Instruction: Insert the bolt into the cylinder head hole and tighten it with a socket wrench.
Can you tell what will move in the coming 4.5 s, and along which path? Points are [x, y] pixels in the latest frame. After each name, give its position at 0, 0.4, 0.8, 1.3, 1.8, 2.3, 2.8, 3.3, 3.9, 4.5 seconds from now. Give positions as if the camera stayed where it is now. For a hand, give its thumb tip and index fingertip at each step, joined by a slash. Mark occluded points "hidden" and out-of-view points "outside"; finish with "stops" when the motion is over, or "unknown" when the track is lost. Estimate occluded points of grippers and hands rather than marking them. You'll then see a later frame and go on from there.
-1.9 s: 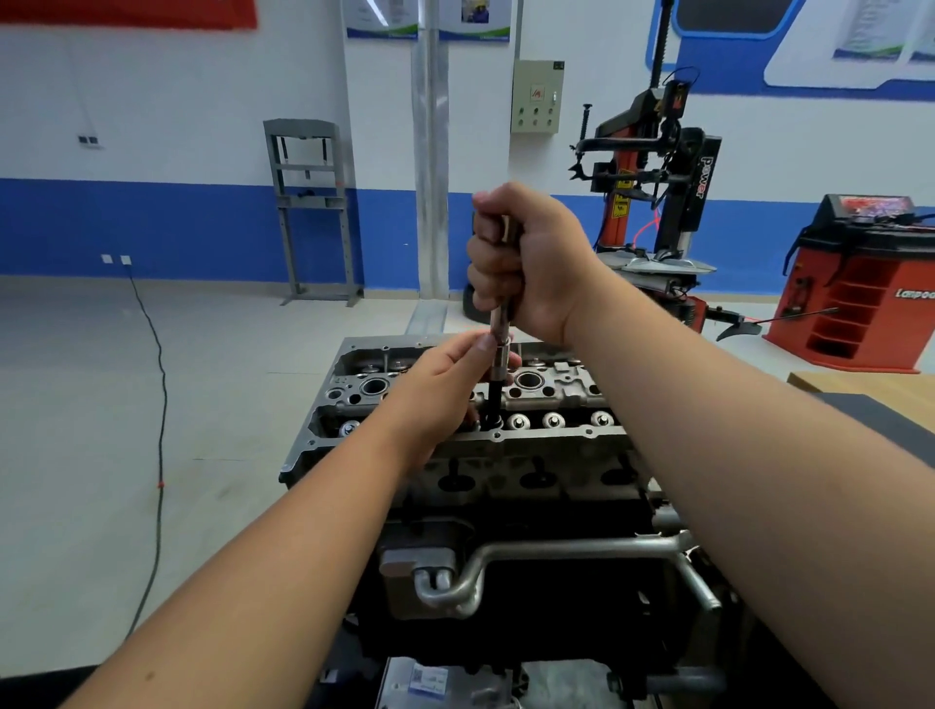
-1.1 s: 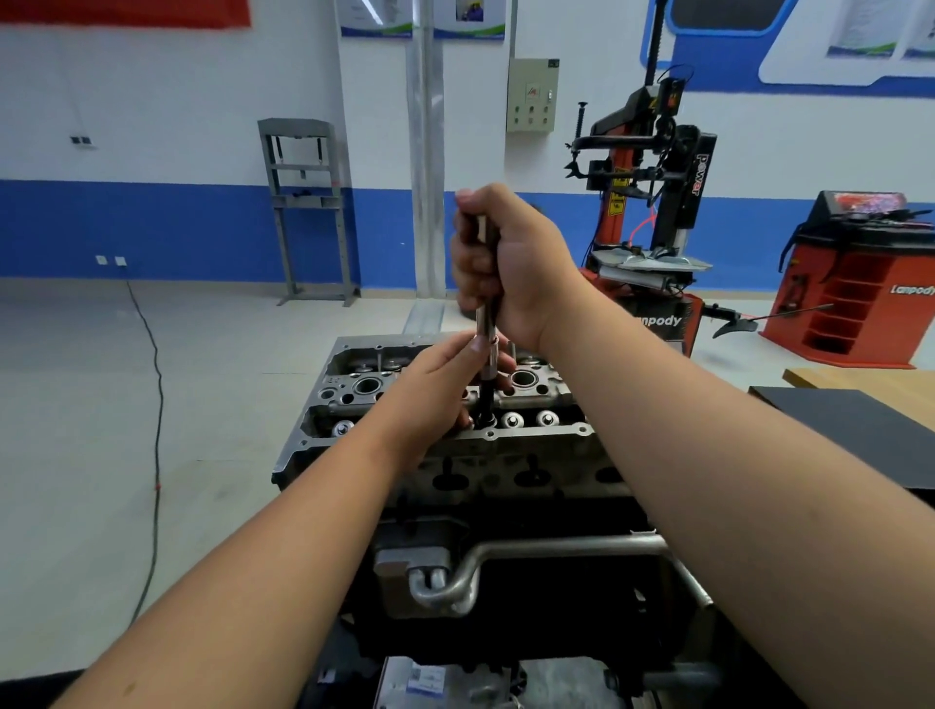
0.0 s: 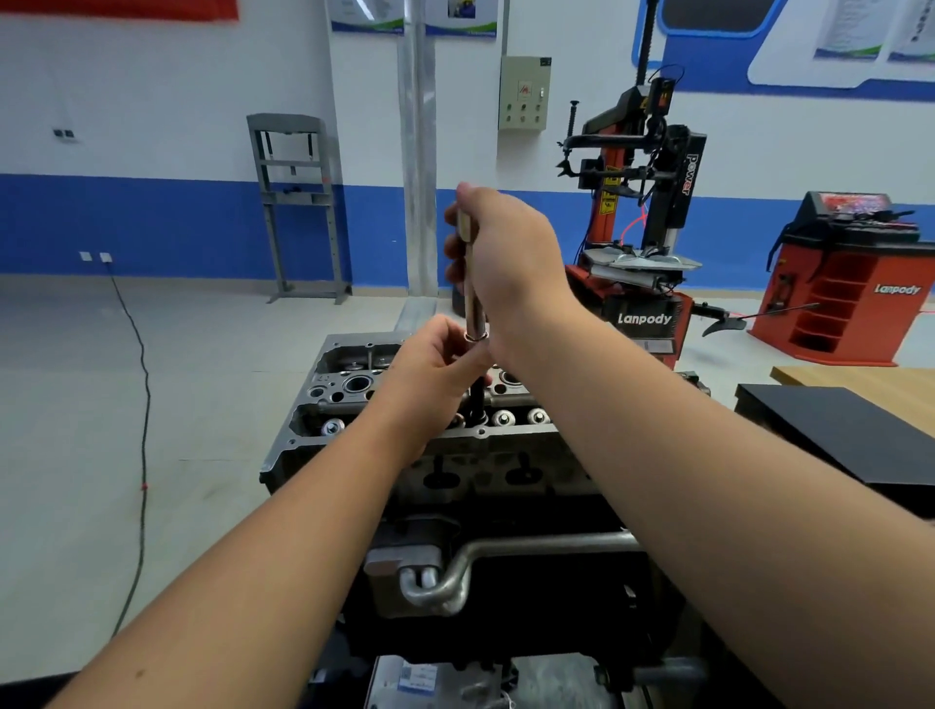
left hand: [499, 334]/[490, 342] [473, 324]/[496, 344] [484, 324]/[488, 334] [475, 328]/[484, 340] [468, 329]/[495, 339] [467, 329]/[496, 338] [478, 322]/[488, 337] [472, 328]/[497, 353] [469, 325]/[491, 339] [483, 330]/[492, 330]
right hand: [461, 192]/[448, 231] [444, 199]/[459, 240] [441, 183]/[462, 238] [453, 191]/[449, 221] [448, 194]/[464, 226] [447, 191]/[468, 241] [440, 177]/[460, 232] [447, 200]/[476, 234] [448, 191]/[472, 227] [445, 169]/[446, 234]

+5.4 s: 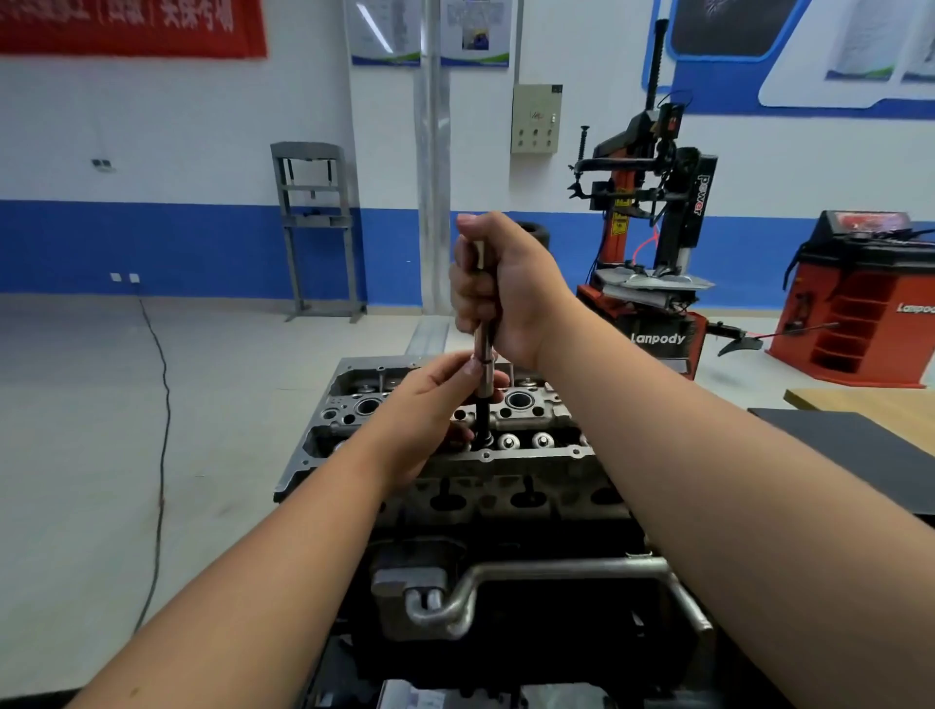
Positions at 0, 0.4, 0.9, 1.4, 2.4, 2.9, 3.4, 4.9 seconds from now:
steel socket extension bar with black bit: [484, 339] [478, 339] [478, 339] [481, 343] [485, 338] [487, 338] [484, 340] [484, 389]
left hand: [477, 355]/[497, 363] [491, 352]/[491, 356] [499, 350]/[492, 361] [495, 352]/[492, 367] [471, 350]/[499, 368] [482, 357]/[504, 369] stops
right hand: [455, 226]/[472, 265] [457, 221]/[461, 264] [469, 218]/[454, 256] [467, 227]/[464, 249] [457, 224]/[470, 261] [461, 222]/[480, 271] [445, 217]/[477, 269] [476, 213]/[471, 255]

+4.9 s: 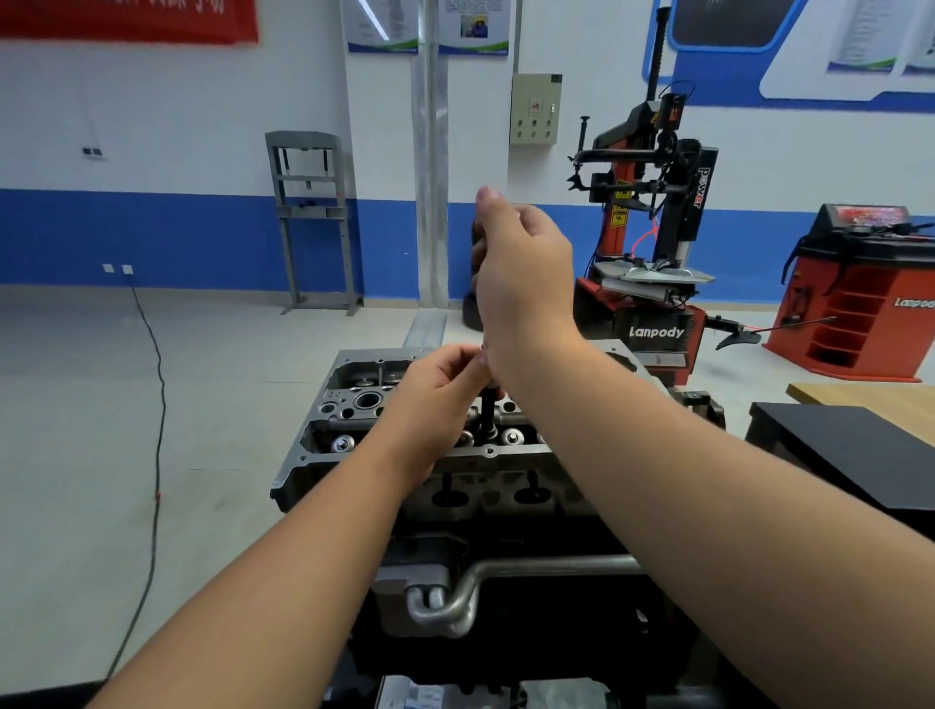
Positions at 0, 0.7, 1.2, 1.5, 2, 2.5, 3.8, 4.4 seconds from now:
steel socket extension bar with black bit: [488, 383] [487, 393] [485, 328] [493, 321] [488, 330] stops
left hand: [491, 346]/[503, 365] [498, 338]/[498, 354] [489, 342]/[498, 358] [486, 348]/[501, 343] [506, 349]/[494, 356] [488, 346]/[497, 364] [480, 345]/[502, 361] [479, 342]/[506, 360]
right hand: [481, 198]/[476, 242] [479, 197]/[479, 254] [470, 202]/[464, 238] [463, 178]/[488, 244] [466, 196]/[472, 258] [477, 204]/[472, 250] [448, 209]/[468, 246] [451, 210]/[471, 244]

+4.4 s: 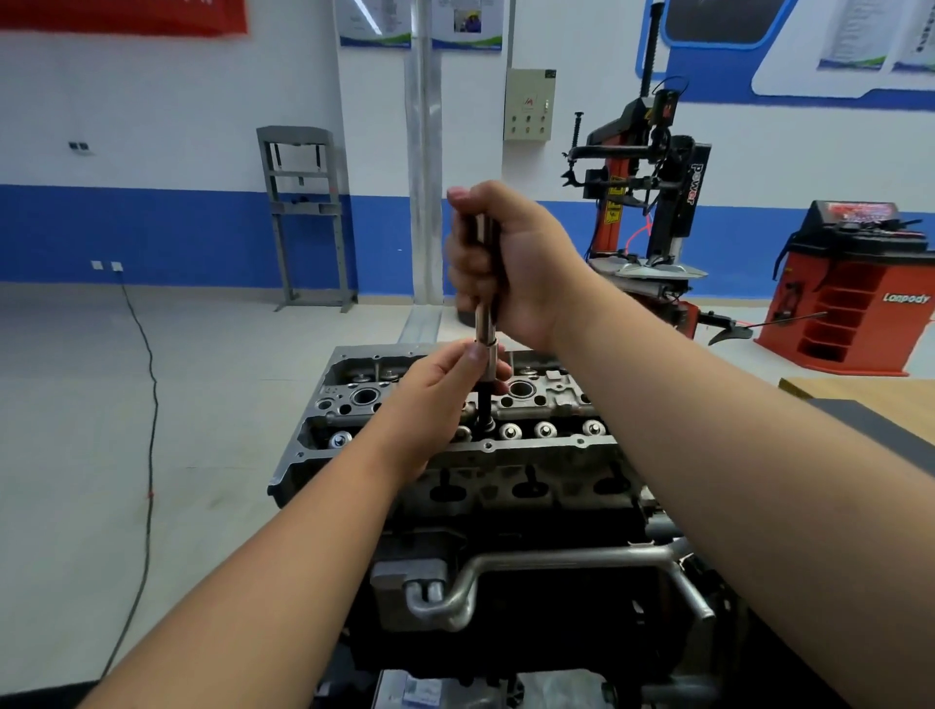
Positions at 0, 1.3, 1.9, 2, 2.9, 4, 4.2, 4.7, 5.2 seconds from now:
left hand: [477, 337]/[504, 355] [482, 330]/[510, 350] [510, 344]/[492, 357] [499, 331]/[507, 350] [472, 333]/[503, 360] [508, 338]/[497, 354] [477, 328]/[510, 355] [501, 329]/[497, 358] [516, 340]/[496, 357]
right hand: [449, 204]/[470, 238] [457, 201]/[481, 239] [449, 185]/[457, 244] [460, 174]/[487, 240] [450, 200]/[477, 234] [445, 163]/[458, 226] [443, 184]/[483, 225] [456, 173]/[481, 244] [471, 168]/[460, 230]

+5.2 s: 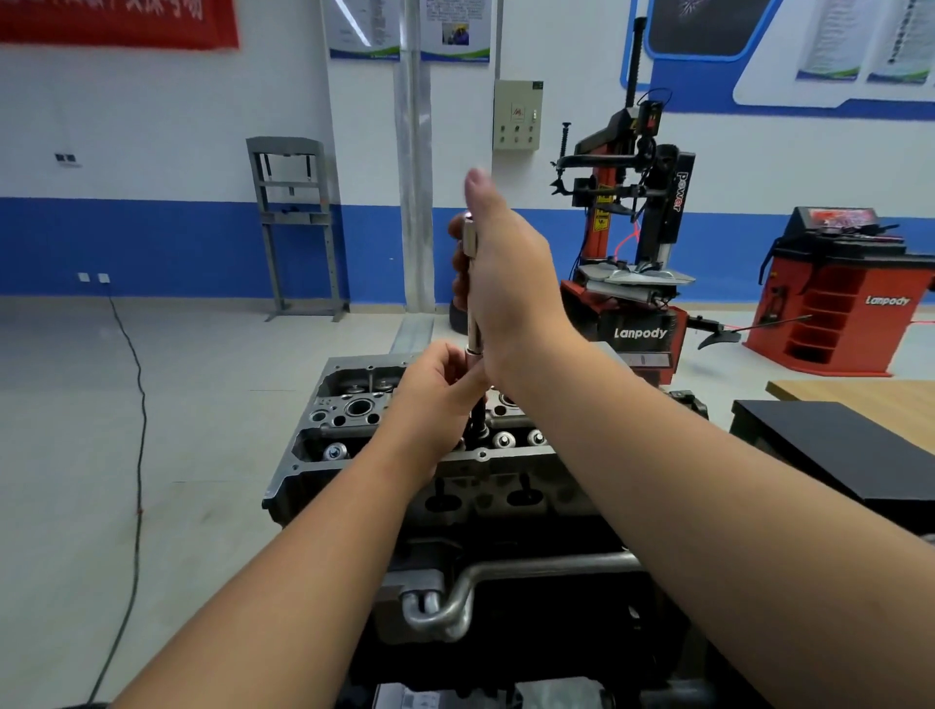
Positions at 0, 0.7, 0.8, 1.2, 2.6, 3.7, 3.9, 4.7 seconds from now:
left hand: [508, 350]/[489, 367] [509, 346]/[483, 366] [494, 343]/[485, 356] [469, 347]/[497, 367] [467, 350]/[494, 363] [469, 353]/[498, 364] [491, 355]/[488, 362] [472, 343]/[503, 355]
right hand: [461, 184]/[451, 244] [467, 207]/[458, 236] [459, 194]/[467, 243] [446, 206]/[472, 247] [446, 209]/[468, 248] [454, 201]/[472, 246] [477, 191]/[460, 240] [480, 165]/[454, 238]

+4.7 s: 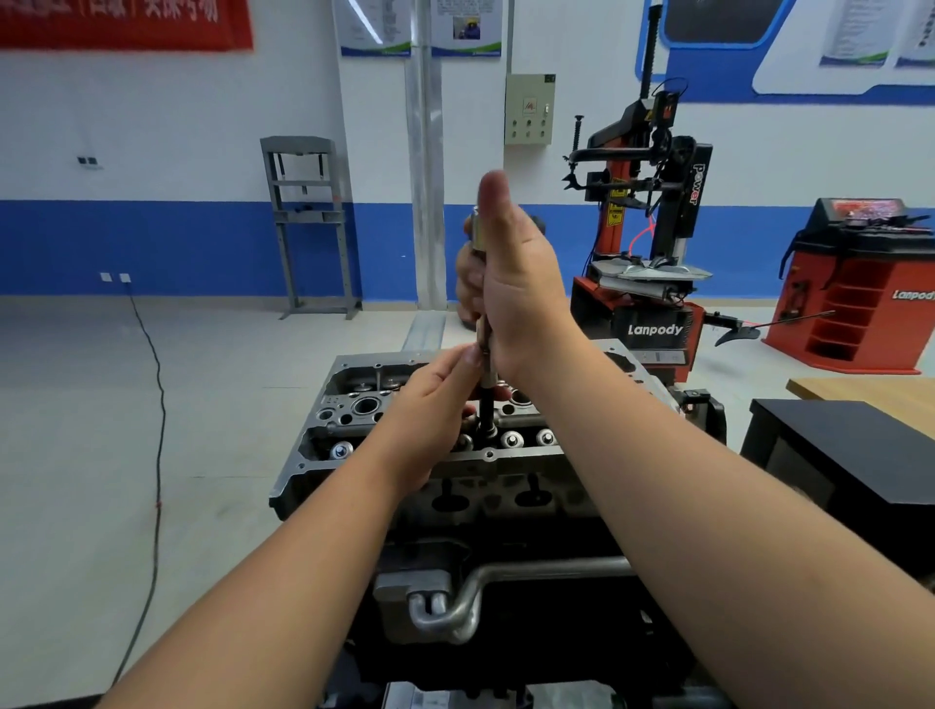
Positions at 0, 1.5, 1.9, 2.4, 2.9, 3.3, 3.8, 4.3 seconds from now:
left hand: [478, 341]/[511, 353] [516, 342]/[507, 378] [502, 339]/[511, 373] [508, 345]/[512, 373] [499, 335]/[511, 375] [487, 322]/[518, 367] [483, 317]/[520, 371] [476, 324]/[522, 366]
right hand: [483, 157]/[459, 232] [462, 203]/[461, 232] [443, 192]/[457, 235] [462, 198]/[475, 240] [463, 213]/[466, 242] [464, 187]/[482, 227] [459, 211]/[476, 248] [462, 203]/[485, 244]

